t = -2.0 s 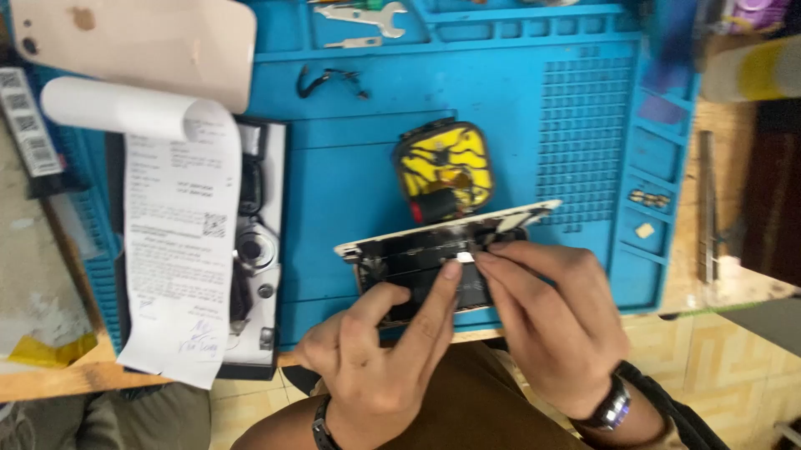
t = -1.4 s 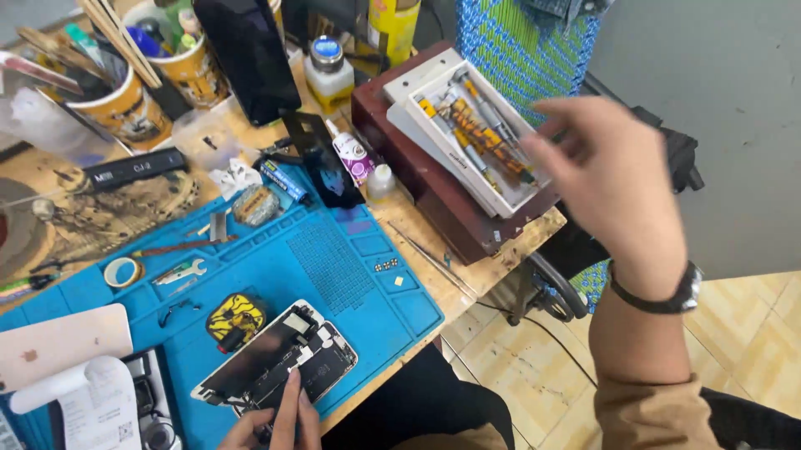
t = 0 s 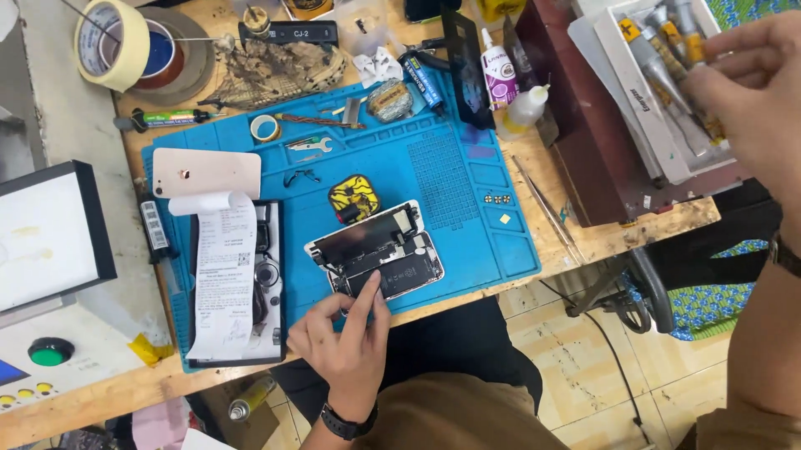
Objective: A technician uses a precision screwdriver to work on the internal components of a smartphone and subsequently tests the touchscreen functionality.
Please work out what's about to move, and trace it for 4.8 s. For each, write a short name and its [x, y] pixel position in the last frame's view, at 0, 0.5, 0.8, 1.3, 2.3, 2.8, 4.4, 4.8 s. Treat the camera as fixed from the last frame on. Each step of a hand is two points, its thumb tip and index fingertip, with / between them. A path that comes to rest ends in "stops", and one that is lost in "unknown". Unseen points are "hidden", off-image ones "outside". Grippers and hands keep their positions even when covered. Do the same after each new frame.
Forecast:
gray precision screwdriver with yellow middle band: [692, 50] [643, 162] [482, 90] [452, 97] [445, 290] [457, 308] hidden hidden
left hand: [371, 288]/[374, 276] [373, 299]/[370, 283] [400, 322]/[385, 296] [421, 344]/[400, 316] [433, 360]/[406, 344] [435, 384]/[428, 374] [419, 343]/[408, 340] [429, 339]/[416, 334]
right hand: [702, 70]/[726, 41] [631, 157]/[628, 155] [472, 105]/[487, 65] [448, 109]/[459, 78] [459, 307]/[467, 233] [472, 325]/[492, 240] [637, 281]/[639, 274] [495, 312]/[568, 267]

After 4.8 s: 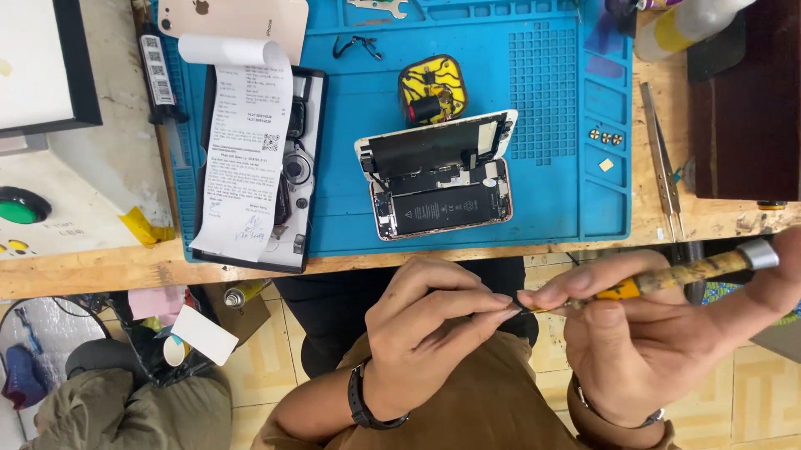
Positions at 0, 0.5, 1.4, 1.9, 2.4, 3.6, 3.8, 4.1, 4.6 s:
worn yellow-and-black precision screwdriver: [651, 281] [639, 294] [601, 187] [551, 192] [542, 196] [541, 189] [539, 186] [535, 182] [527, 197]
left hand: [512, 306]/[501, 298] [509, 304]/[500, 298] [470, 225]/[456, 196] [460, 210]/[454, 186] [457, 207]/[452, 184] [457, 207]/[451, 179] [459, 208]/[450, 179] [456, 207]/[451, 178] [452, 206]/[449, 179]
right hand: [594, 289]/[743, 260] [571, 284]/[732, 275] [557, 194]/[653, 173] [503, 185]/[503, 184] [496, 191]/[495, 179] [494, 186]/[499, 172] [495, 180]/[500, 171] [498, 180]/[516, 163] [481, 188]/[489, 177]

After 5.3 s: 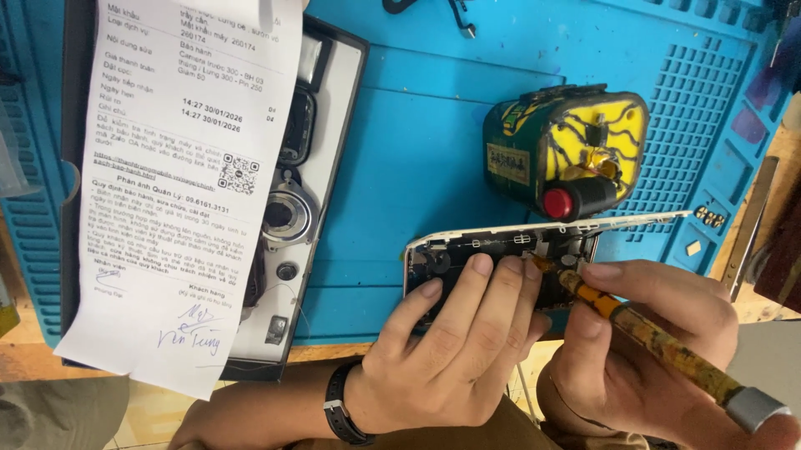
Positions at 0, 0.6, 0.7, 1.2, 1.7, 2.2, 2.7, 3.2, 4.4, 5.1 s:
worn yellow-and-black precision screwdriver: [651, 337] [643, 340] [642, 339] [657, 334] [670, 335] [671, 335] outside outside outside outside
left hand: [547, 332]/[539, 272] [544, 324]/[536, 273] [543, 331]/[538, 278] [539, 324]/[532, 282] [536, 317]/[534, 281] [535, 326]/[532, 285] [551, 332]/[552, 297] [532, 336]/[553, 311] outside outside
right hand: [604, 306]/[793, 403] [652, 343]/[631, 299] [628, 333]/[641, 287] [603, 305]/[693, 328] [606, 308]/[787, 374] [587, 331]/outside unknown

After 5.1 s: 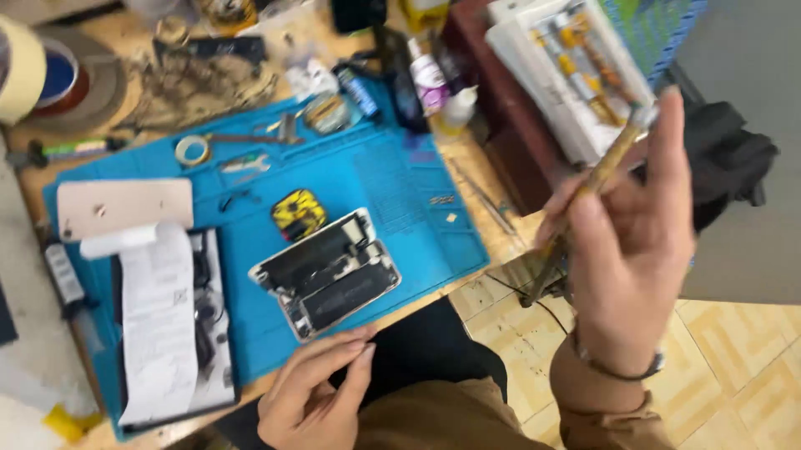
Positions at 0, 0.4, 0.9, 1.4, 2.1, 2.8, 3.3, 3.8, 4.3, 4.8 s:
worn yellow-and-black precision screwdriver: [593, 185] [589, 78] [589, 78] [589, 78] [589, 78] hidden hidden hidden hidden hidden
ribbed silver precision screwdriver with yellow tape: hidden hidden hidden hidden hidden hidden hidden hidden [453, 301] [430, 303]
left hand: [371, 345]/[368, 340] [406, 340]/[407, 329] [413, 345]/[414, 338] [411, 358]/[412, 354] [410, 349]/[412, 348] [389, 379]/[384, 380] [381, 376]/[371, 376] [379, 367]/[368, 365] [384, 365]/[367, 358] [378, 354]/[364, 349]
right hand: [577, 190]/[650, 107] [610, 55]/[601, 69] [604, 82]/[593, 82] [597, 82]/[581, 81] [593, 52]/[574, 28] unknown

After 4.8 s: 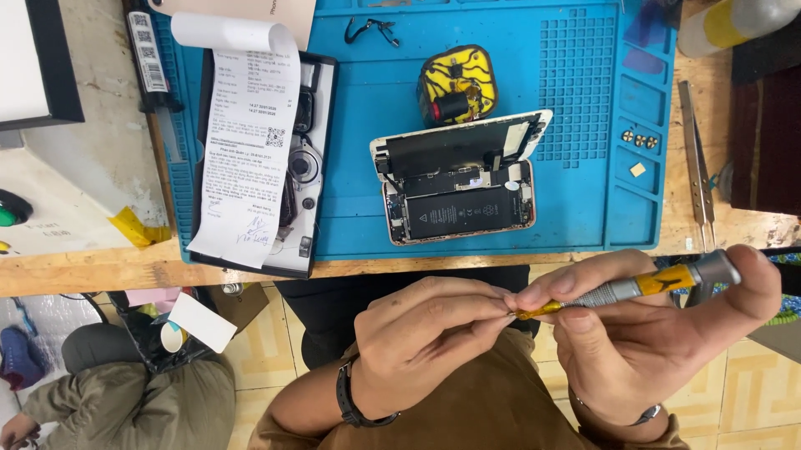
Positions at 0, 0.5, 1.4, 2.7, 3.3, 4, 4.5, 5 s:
ribbed silver precision screwdriver with yellow tape: [626, 289] [621, 291] [590, 232] [472, 175] [472, 185] hidden hidden hidden
left hand: [512, 313]/[504, 305] [505, 303]/[499, 296] [467, 264]/[457, 252] [476, 213]/[462, 188] [475, 212]/[462, 191] outside outside unknown
right hand: [567, 292]/[719, 255] [557, 288]/[705, 270] [553, 229]/[651, 217] [476, 175]/[486, 162] [482, 202]/[494, 182] [473, 209]/[481, 202] [757, 148]/outside unknown

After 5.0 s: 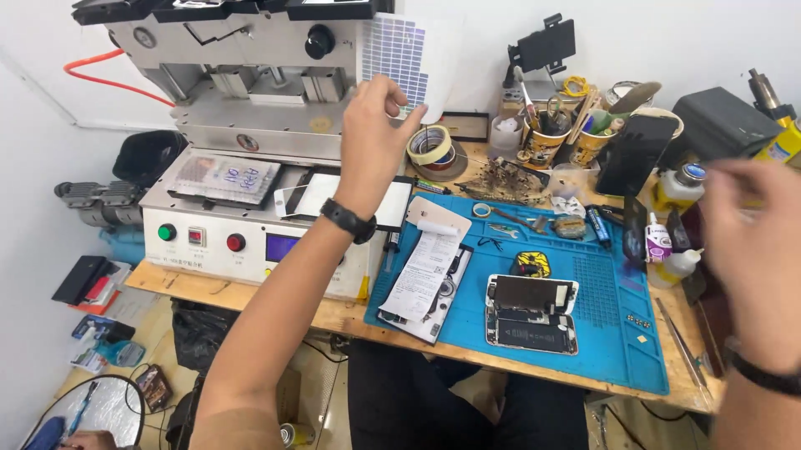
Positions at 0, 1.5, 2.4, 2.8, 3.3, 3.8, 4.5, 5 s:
sheet of small stickers: [407, 65] [396, 77] [402, 77] [408, 81] hidden hidden hidden hidden
tiny sticker: hidden hidden hidden [386, 100] [518, 352] [540, 355] [547, 313] [538, 313]
left hand: [420, 110]/[402, 107] [391, 108]/[392, 101] [389, 102]/[391, 102] [382, 103]/[385, 102] [511, 355]/[514, 350] [534, 351]/[538, 346] [526, 388]/[523, 387] [510, 443]/[509, 439]
right hand: [714, 177]/[711, 175] [403, 101]/[410, 94] [404, 100]/[406, 90] [409, 100]/[411, 87] [565, 348]/[559, 347] [551, 366]/[548, 358] [550, 314]/[558, 314] [542, 314]/[545, 314]

